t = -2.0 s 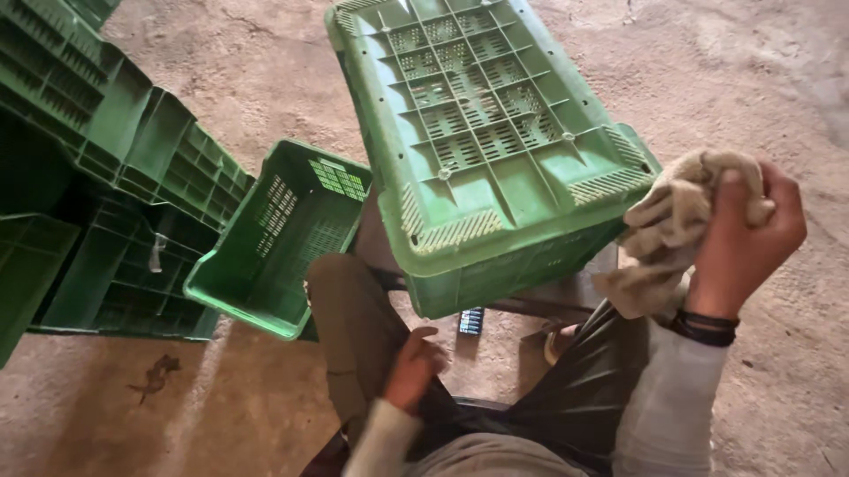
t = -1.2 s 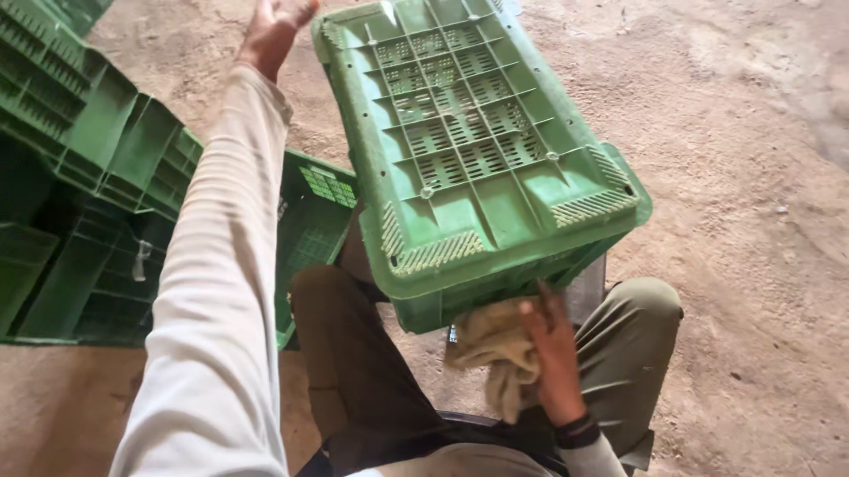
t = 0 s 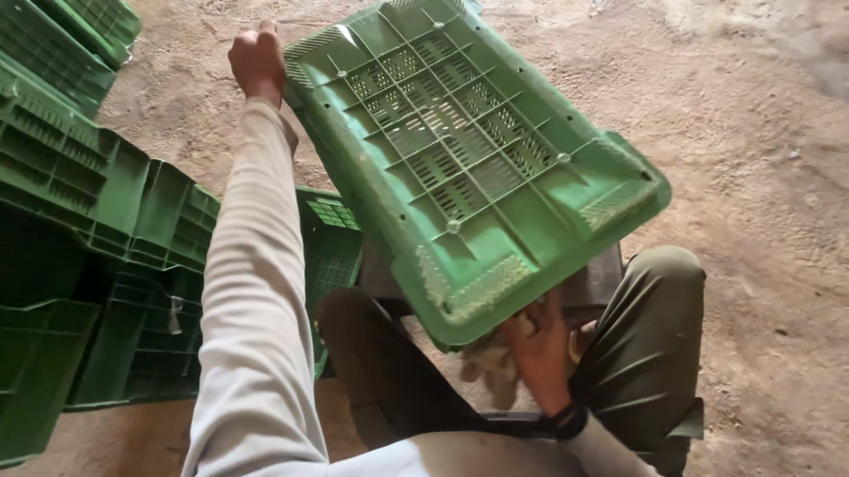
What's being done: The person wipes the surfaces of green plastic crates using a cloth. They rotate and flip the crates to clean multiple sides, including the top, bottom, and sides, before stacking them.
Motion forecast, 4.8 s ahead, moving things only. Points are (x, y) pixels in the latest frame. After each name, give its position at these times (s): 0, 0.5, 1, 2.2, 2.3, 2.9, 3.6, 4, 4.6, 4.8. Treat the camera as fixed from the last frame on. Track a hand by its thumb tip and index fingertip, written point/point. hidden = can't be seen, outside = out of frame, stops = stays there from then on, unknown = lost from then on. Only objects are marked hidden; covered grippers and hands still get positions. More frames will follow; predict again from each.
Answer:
green plastic crate: (467, 166) (500, 150) (532, 184) (504, 171) (499, 167) (514, 151) (538, 142) (543, 127) (538, 118) (537, 116)
beige cloth rag: (494, 360) (645, 269) (700, 213) hidden hidden hidden (736, 271) (554, 303) (485, 230) (497, 233)
left hand: (265, 26)/(275, 49) (286, 176)/(296, 194) (377, 333)/(402, 336) (344, 257)/(324, 229) (344, 275)/(331, 242) (462, 288)/(380, 250) (509, 188)/(510, 137) (525, 107)/(522, 63) (497, 108)/(498, 58) (502, 106)/(501, 60)
right hand: (506, 315)/(542, 274) (673, 183)/(669, 179) (751, 181)/(787, 168) (649, 118)/(645, 118) (642, 102)/(638, 110) (608, 63)/(611, 70) (829, 270)/(792, 243) (611, 274)/(602, 247) (499, 256)/(494, 239) (519, 248)/(521, 232)

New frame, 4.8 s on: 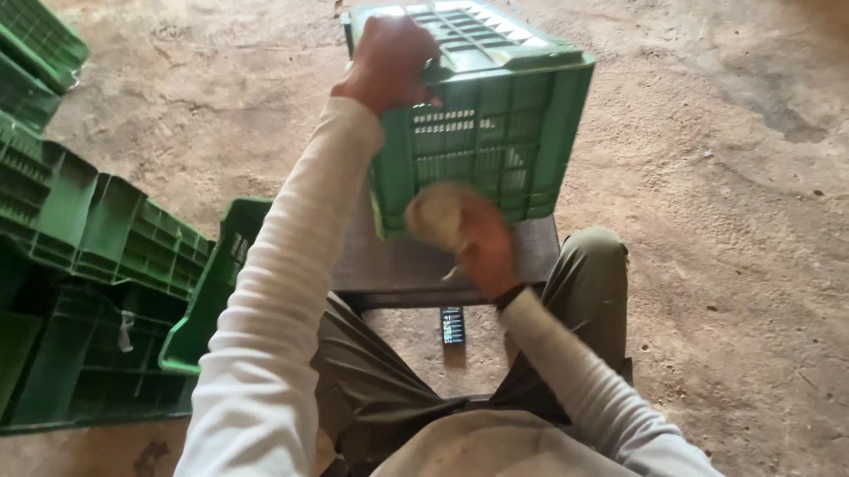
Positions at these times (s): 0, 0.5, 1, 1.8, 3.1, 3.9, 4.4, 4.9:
green plastic crate: (471, 113) (461, 132) (463, 141) (471, 132) (492, 112) (457, 127) (468, 122) (464, 112)
beige cloth rag: (442, 219) (521, 97) (532, 126) (493, 92) (435, 87) (448, 83) (445, 73) (439, 170)
left hand: (436, 103)/(432, 62) (438, 115)/(439, 70) (451, 126)/(446, 88) (386, 245)/(416, 203) (392, 212)/(419, 178) (375, 226)/(401, 196) (376, 231)/(406, 205) (376, 216)/(405, 181)
right hand: (463, 232)/(463, 216) (500, 134)/(534, 72) (483, 117)/(487, 88) (465, 87)/(478, 51) (379, 54)/(375, 9) (446, 39)/(443, 10) (426, 93)/(413, 69) (419, 196)/(406, 181)

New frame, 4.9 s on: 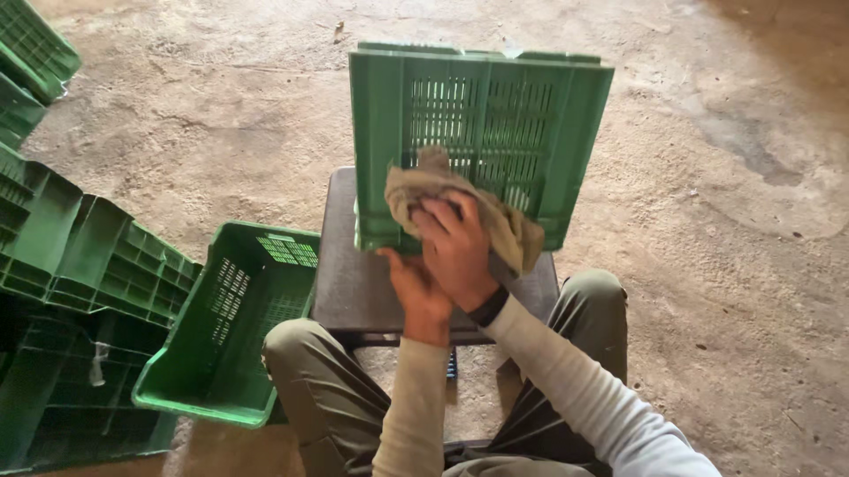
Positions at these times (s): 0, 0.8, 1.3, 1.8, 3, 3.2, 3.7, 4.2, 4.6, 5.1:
green plastic crate: (475, 148) (460, 154) (441, 153) (472, 144) (392, 207) (400, 215) (395, 212) (395, 196) (398, 196) (419, 190)
beige cloth rag: (451, 205) (487, 187) (493, 201) (550, 170) (511, 248) (517, 154) (476, 249) (459, 148) (441, 238) (446, 159)
left hand: (381, 245)/(412, 211) (376, 256)/(404, 225) (373, 255)/(401, 226) (375, 258)/(399, 234) (368, 259)/(396, 233) (371, 258)/(399, 232) (371, 258)/(397, 231) (373, 257)/(405, 227) (376, 261)/(410, 230) (388, 263)/(413, 236)
right hand: (429, 230)/(418, 214) (478, 206)/(470, 192) (526, 204)/(525, 198) (558, 200)/(559, 191) (529, 260)/(533, 242) (531, 150)/(539, 132) (465, 270)/(457, 258) (453, 115)/(441, 93) (416, 270)/(398, 263) (453, 138)/(446, 127)

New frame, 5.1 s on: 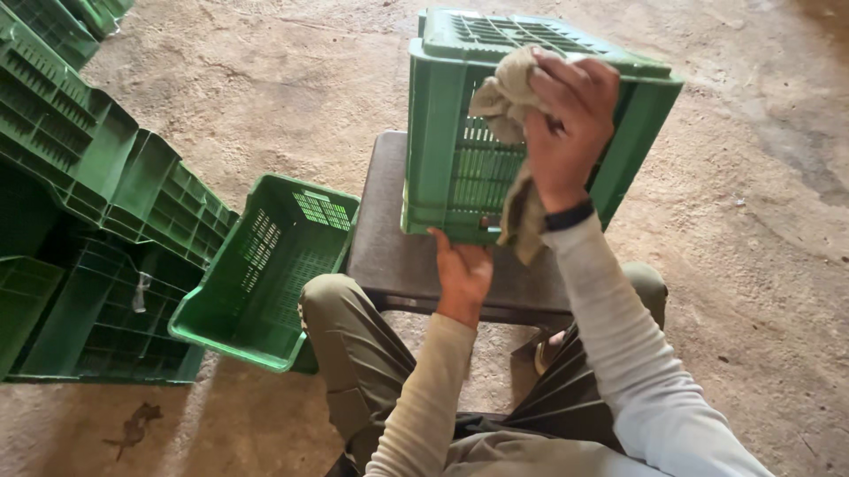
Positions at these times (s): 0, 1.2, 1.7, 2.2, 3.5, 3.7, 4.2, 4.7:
green plastic crate: (528, 130) (588, 104) (651, 51) (628, 92) (844, 178) stops
green plastic crate: (268, 272) (268, 272) (268, 272) (268, 272) (268, 272) (268, 265) (279, 235) (167, 158)
beige cloth rag: (517, 119) (562, 261) (658, 259) (656, 233) (650, 297) (643, 286) (616, 286) (548, 269)
left hand: (429, 226)/(457, 202) (470, 192)/(480, 180) (571, 91)/(560, 79) (604, 138)/(600, 127) (360, 276)/(349, 273) (368, 306)/(348, 303) (265, 234)/(225, 240) (134, 255)/(82, 287)
right hand: (527, 99)/(524, 85) (595, 276)/(599, 263) (703, 247)/(721, 239) (706, 231)/(718, 224) (696, 305)/(685, 283) (687, 290)/(679, 272) (651, 297)/(652, 267) (577, 267)/(579, 244)

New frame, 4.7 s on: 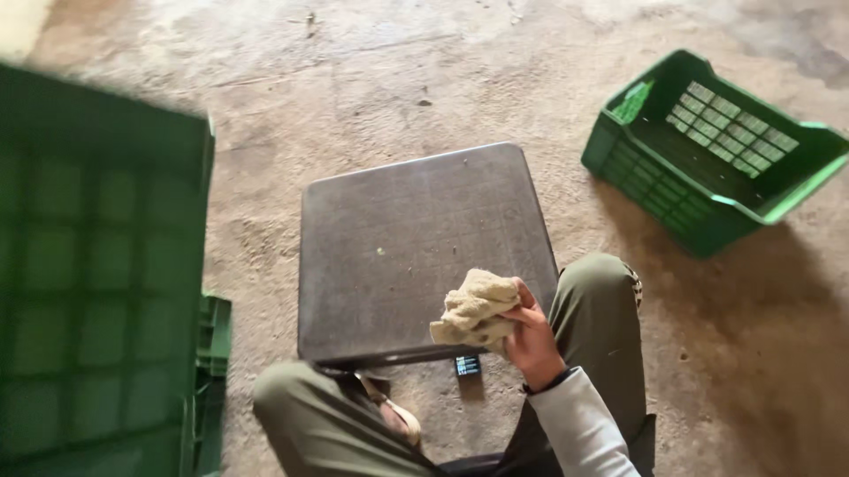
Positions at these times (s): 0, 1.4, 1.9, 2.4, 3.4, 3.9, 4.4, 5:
green plastic crate: (100, 272) (425, 207) (414, 223) stops
beige cloth rag: (478, 313) (621, 186) (627, 156) (547, 143) (545, 198) (522, 84) (595, 113) (636, 226)
left hand: (48, 391)/(8, 431) (467, 308)/(479, 308) (383, 255)/(369, 231) (483, 204)/(483, 151) (480, 167)/(453, 120) (482, 166)/(455, 124) stops
right hand: (507, 304)/(505, 279) (617, 176)/(607, 184) (624, 175)/(638, 136) (567, 165)/(550, 131) (549, 229)/(529, 209) (552, 91)/(530, 73) (595, 108)/(610, 97) (629, 196)/(651, 175)

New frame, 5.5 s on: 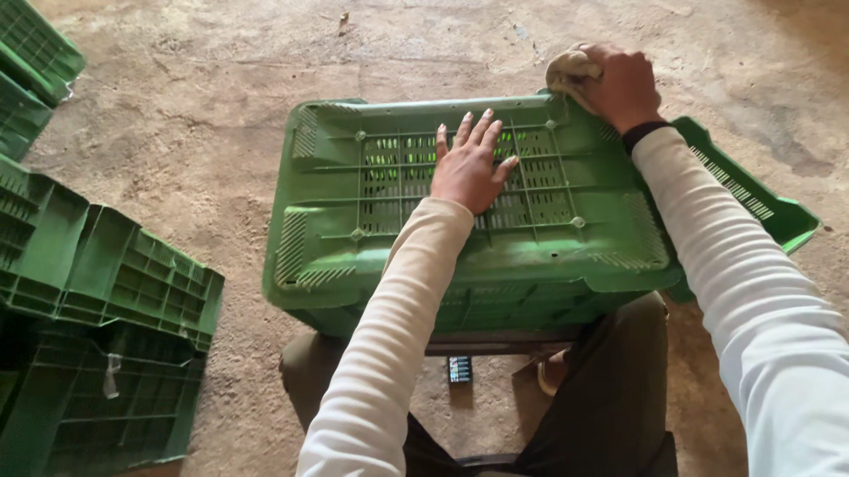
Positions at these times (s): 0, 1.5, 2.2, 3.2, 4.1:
beige cloth rag: (573, 74) (567, 115) (577, 240) (548, 167) (501, 110)
left hand: (512, 160)/(495, 119) (446, 123)/(451, 101) (431, 106)/(433, 101) (413, 94)/(415, 75) (326, 105)/(316, 97)
right hand: (583, 69)/(583, 52) (486, 105)/(475, 80) (501, 292)/(494, 275) (445, 178)/(428, 150) (377, 92)/(368, 72)

